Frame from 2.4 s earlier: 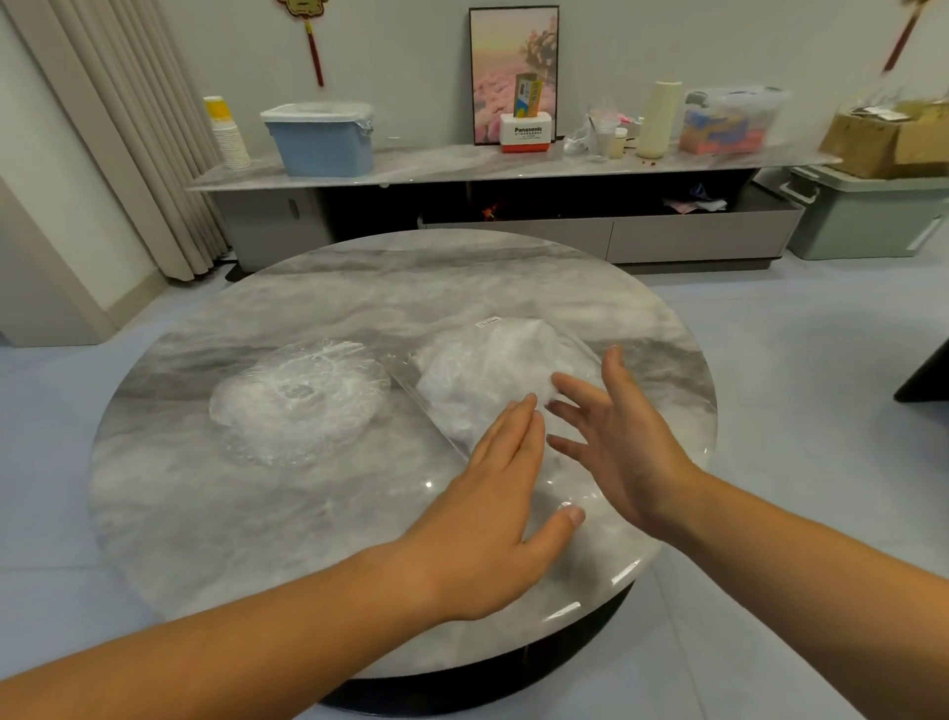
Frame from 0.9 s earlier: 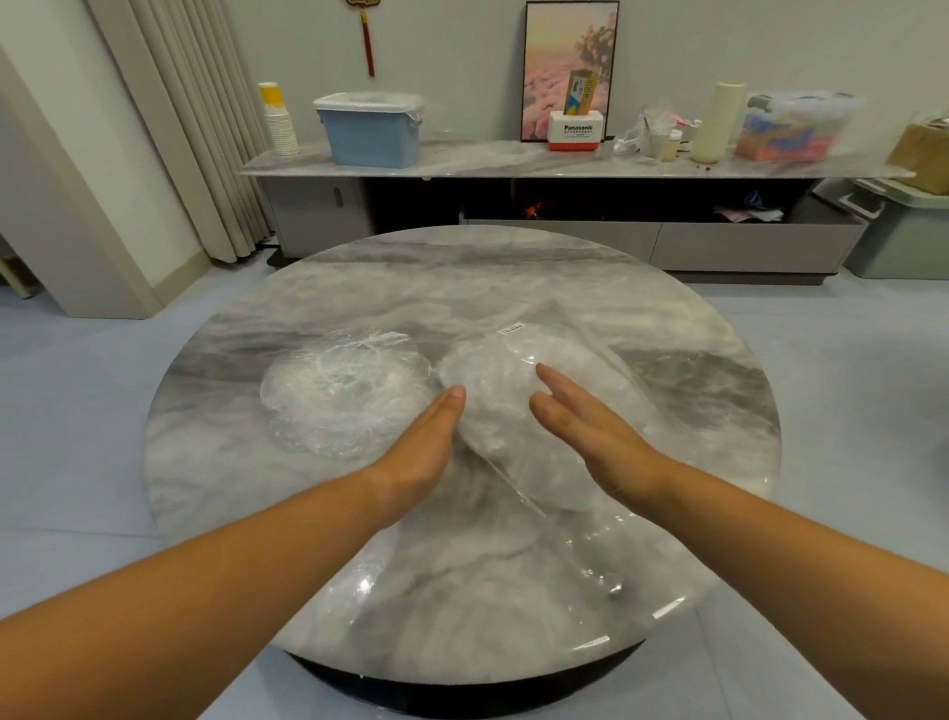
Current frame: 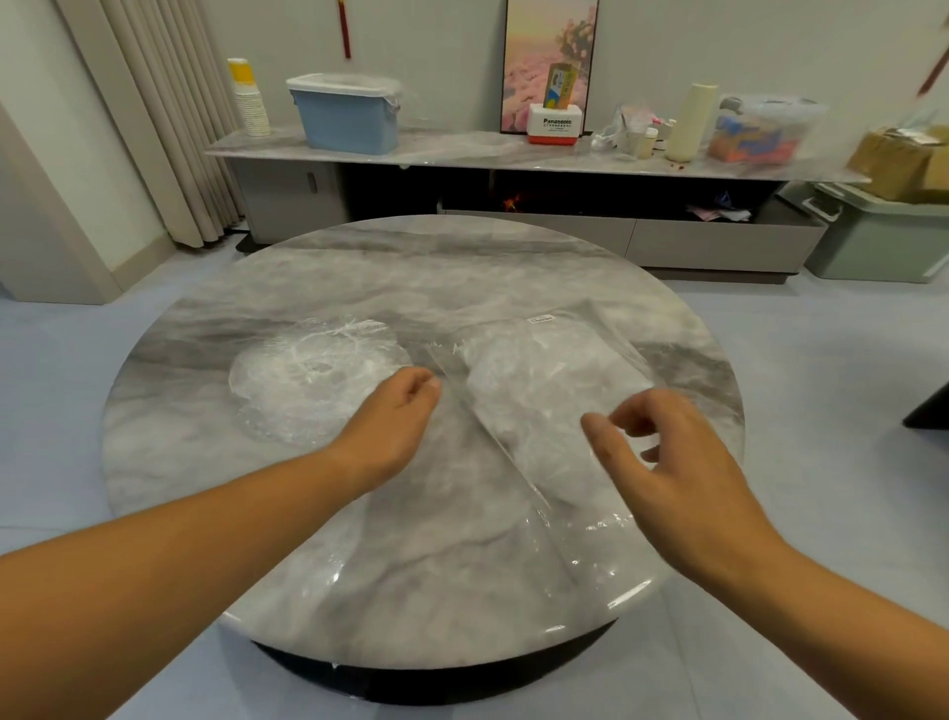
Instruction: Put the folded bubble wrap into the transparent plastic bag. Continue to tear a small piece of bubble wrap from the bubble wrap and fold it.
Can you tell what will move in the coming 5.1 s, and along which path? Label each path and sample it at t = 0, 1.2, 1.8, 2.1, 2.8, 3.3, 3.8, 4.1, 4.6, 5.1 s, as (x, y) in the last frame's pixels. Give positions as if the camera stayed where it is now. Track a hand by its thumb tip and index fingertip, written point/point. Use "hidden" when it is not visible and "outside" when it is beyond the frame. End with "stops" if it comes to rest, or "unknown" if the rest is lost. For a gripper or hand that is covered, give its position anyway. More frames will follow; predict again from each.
small clear bubble wrap piece: hidden (315, 373) (356, 487) (368, 478) (350, 488) (346, 499) (350, 525) (341, 523) (375, 503) (402, 487)
left hand: (438, 375)/(440, 372) (360, 410)/(350, 393) (372, 597)/(393, 505) (352, 531)/(331, 533) (343, 501)/(305, 449) (344, 500)/(303, 444) (344, 504)/(316, 485) (320, 514)/(270, 523) (346, 491)/(331, 499) (353, 498)/(378, 478)
right hand: (596, 421)/(604, 414) (414, 499)/(416, 463) (400, 597)/(389, 566) (411, 533)/(397, 517) (361, 452)/(362, 470) (351, 450)/(349, 479) (361, 579)/(348, 528) (358, 592)/(359, 569) (338, 599)/(328, 553) (382, 605)/(364, 568)

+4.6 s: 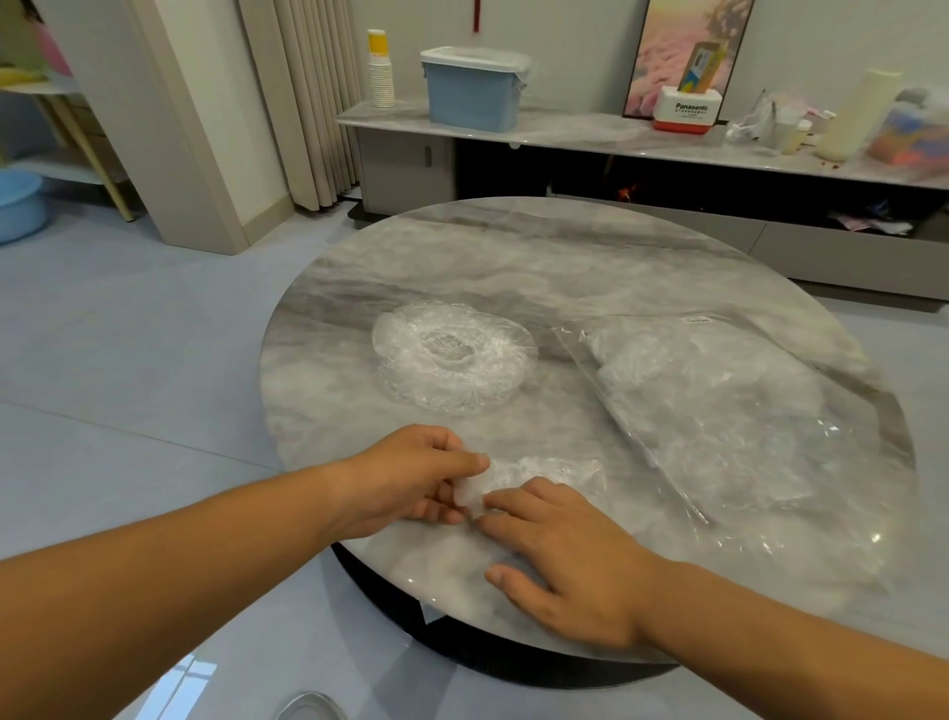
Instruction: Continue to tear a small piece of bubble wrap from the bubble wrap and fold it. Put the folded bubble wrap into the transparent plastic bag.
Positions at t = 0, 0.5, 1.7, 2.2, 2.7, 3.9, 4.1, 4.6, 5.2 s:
transparent plastic bag: (724, 428) (724, 428) (724, 428) (724, 428) (724, 428) (726, 413) (713, 407) (712, 421) (695, 417)
small clear bubble wrap piece: (519, 481) (546, 470) (585, 450) (573, 463) (604, 429) hidden hidden hidden hidden
left hand: (491, 464)/(475, 469) (494, 472)/(516, 456) (583, 454)/(588, 443) (566, 447)/(602, 466) (595, 447)/(613, 411) (814, 566)/(789, 457) (807, 562)/(786, 484) (782, 578)/(746, 448) (708, 560)/(689, 460)
right hand: (486, 567)/(468, 520) (530, 582)/(506, 542) (634, 402)/(594, 421) (615, 466)/(574, 456) (689, 436)/(651, 418) (925, 419)/(783, 411) (897, 392)/(765, 386) (807, 373)/(709, 354) (722, 373)/(699, 341)

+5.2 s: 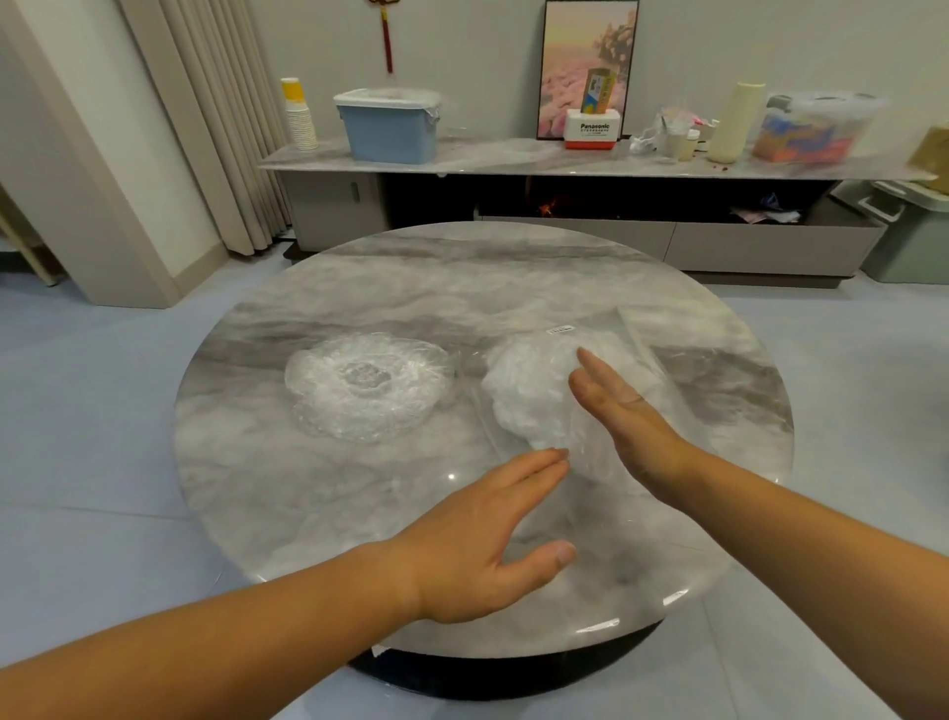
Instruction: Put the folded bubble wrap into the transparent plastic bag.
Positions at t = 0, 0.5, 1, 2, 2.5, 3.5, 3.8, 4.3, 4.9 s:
small clear bubble wrap piece: hidden hidden hidden (367, 380) (367, 381) (419, 491) (418, 491) (412, 478) (416, 489)
left hand: (572, 543)/(566, 454) (589, 520)/(580, 438) (450, 416)/(460, 395) (382, 422)/(383, 428) (374, 418)/(374, 412) (398, 568)/(412, 506) (400, 529)/(395, 517) (382, 482)/(379, 492) (400, 500)/(378, 461)
right hand: (572, 371)/(573, 343) (618, 411)/(602, 386) (486, 458)/(489, 436) (470, 503)/(480, 457) (462, 500)/(470, 462) (455, 597)/(437, 544) (454, 539)/(437, 502) (448, 529)/(432, 502) (429, 522)/(434, 506)

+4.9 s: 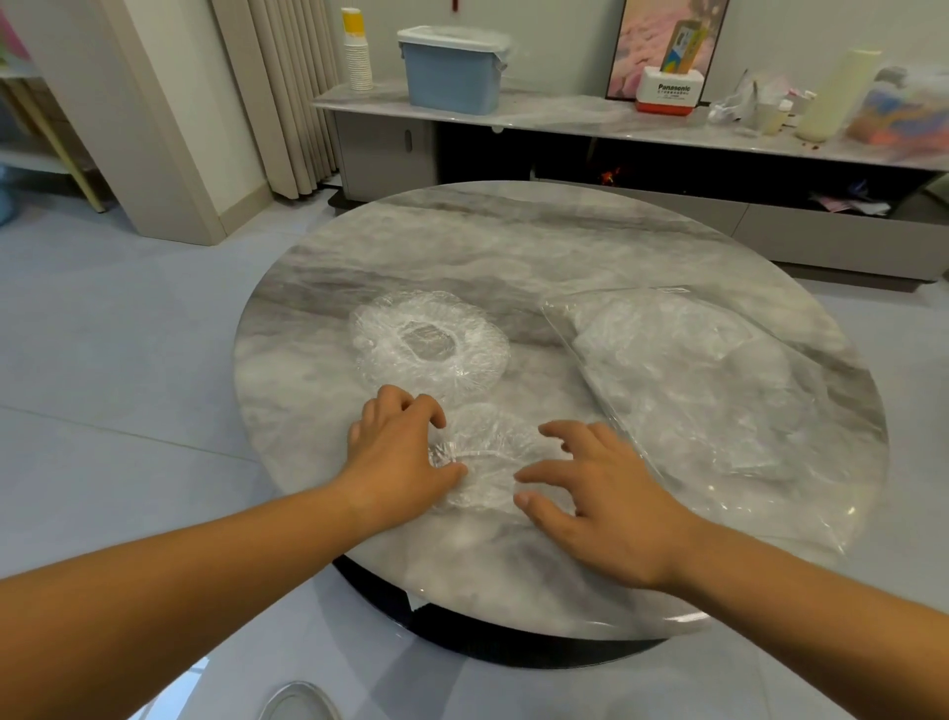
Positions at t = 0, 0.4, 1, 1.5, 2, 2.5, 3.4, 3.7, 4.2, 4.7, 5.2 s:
small clear bubble wrap piece: (489, 457) (486, 454) (470, 485) (473, 487) (464, 468) (523, 465) (545, 482) (548, 478) (537, 442) (547, 457) (530, 474)
left hand: (468, 466)/(446, 423) (464, 459)/(427, 383) (439, 482)/(440, 415) (447, 487)/(418, 467) (459, 460)/(446, 459) (485, 431)/(500, 457) (538, 471)/(509, 440) (532, 482)/(513, 470) (528, 444)/(523, 437) (534, 479)/(551, 449) (537, 411)/(545, 463)
right hand: (513, 494)/(507, 477) (505, 381)/(486, 415) (512, 525)/(510, 534) (512, 566)/(491, 507) (477, 541)/(475, 510) (501, 560)/(486, 526) (546, 586)/(531, 539) (551, 580)/(527, 513) (607, 410)/(576, 420) (620, 391)/(578, 409) (568, 520)/(541, 464)

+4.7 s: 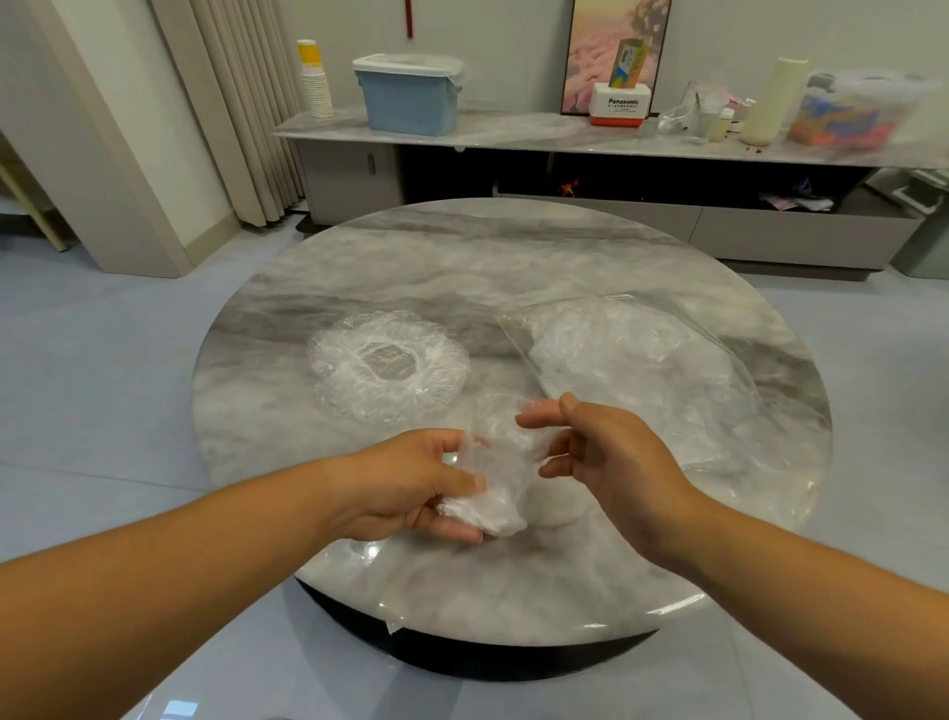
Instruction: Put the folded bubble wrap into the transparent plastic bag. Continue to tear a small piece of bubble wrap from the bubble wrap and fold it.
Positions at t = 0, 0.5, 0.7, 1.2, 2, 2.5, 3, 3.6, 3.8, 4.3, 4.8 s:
transparent plastic bag: (652, 393) (652, 393) (652, 393) (652, 393) (643, 403) (642, 393) (638, 399) (643, 398) (641, 393) (645, 396) (630, 396)
small clear bubble wrap piece: (497, 468) (480, 485) (476, 484) (614, 467) (652, 437) hidden hidden hidden hidden hidden hidden
left hand: (487, 490)/(504, 458) (484, 423)/(501, 473) (492, 480)/(504, 470) (614, 459)/(604, 392) (662, 557)/(608, 452) (622, 560)/(585, 515) (618, 583)/(591, 498) (618, 587)/(591, 497) (616, 591)/(592, 495) (616, 588)/(589, 497) (520, 468)/(525, 470)
right hand: (559, 398)/(521, 419) (510, 528)/(488, 475) (514, 529)/(488, 453) (695, 411)/(625, 458) (726, 373)/(642, 392) (564, 432)/(553, 391) (544, 401)/(549, 355) (573, 426)/(576, 377) (546, 435)/(550, 380) (539, 433)/(559, 360) (597, 413)/(560, 458)

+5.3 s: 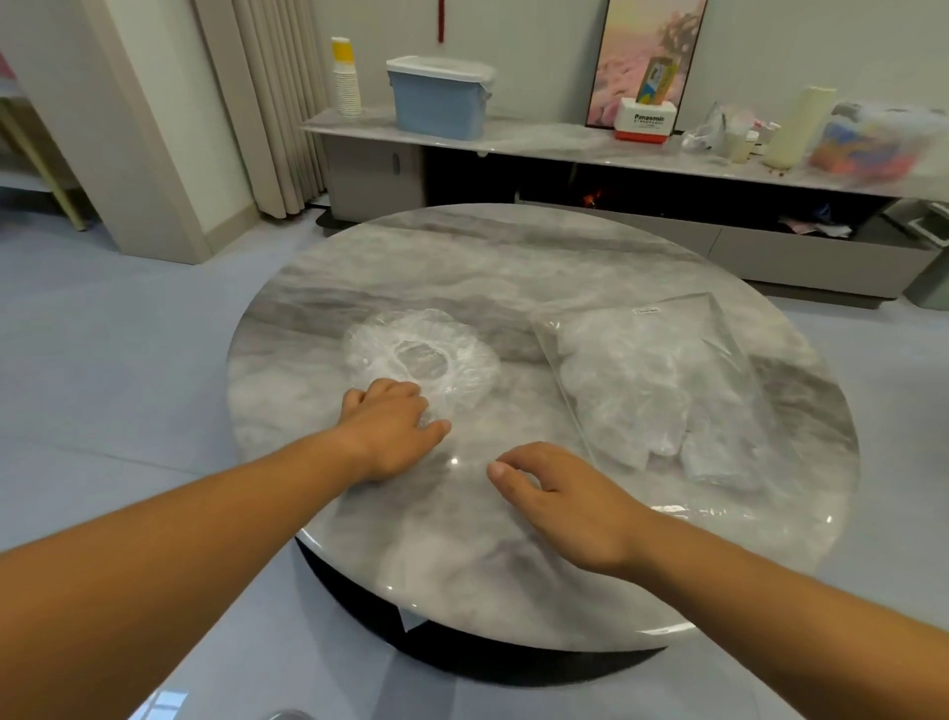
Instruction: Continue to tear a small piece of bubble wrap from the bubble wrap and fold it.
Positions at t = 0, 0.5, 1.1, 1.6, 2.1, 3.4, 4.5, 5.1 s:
small clear bubble wrap piece: (424, 365) (466, 413) (472, 450) (477, 458) (476, 477) (450, 514) (488, 497) (525, 492)
left hand: (450, 418)/(425, 432) (479, 497)/(469, 446) (475, 548)/(477, 499) (463, 499)/(457, 508) (449, 490)/(419, 462) (474, 477)/(427, 470) (443, 490)/(419, 484) (476, 492)/(488, 481)
right hand: (489, 462)/(493, 496) (529, 494)/(520, 490) (531, 553)/(513, 530) (525, 503)/(497, 503) (493, 509)/(491, 538) (477, 566)/(485, 557) (470, 572)/(467, 551) (513, 585)/(494, 560)

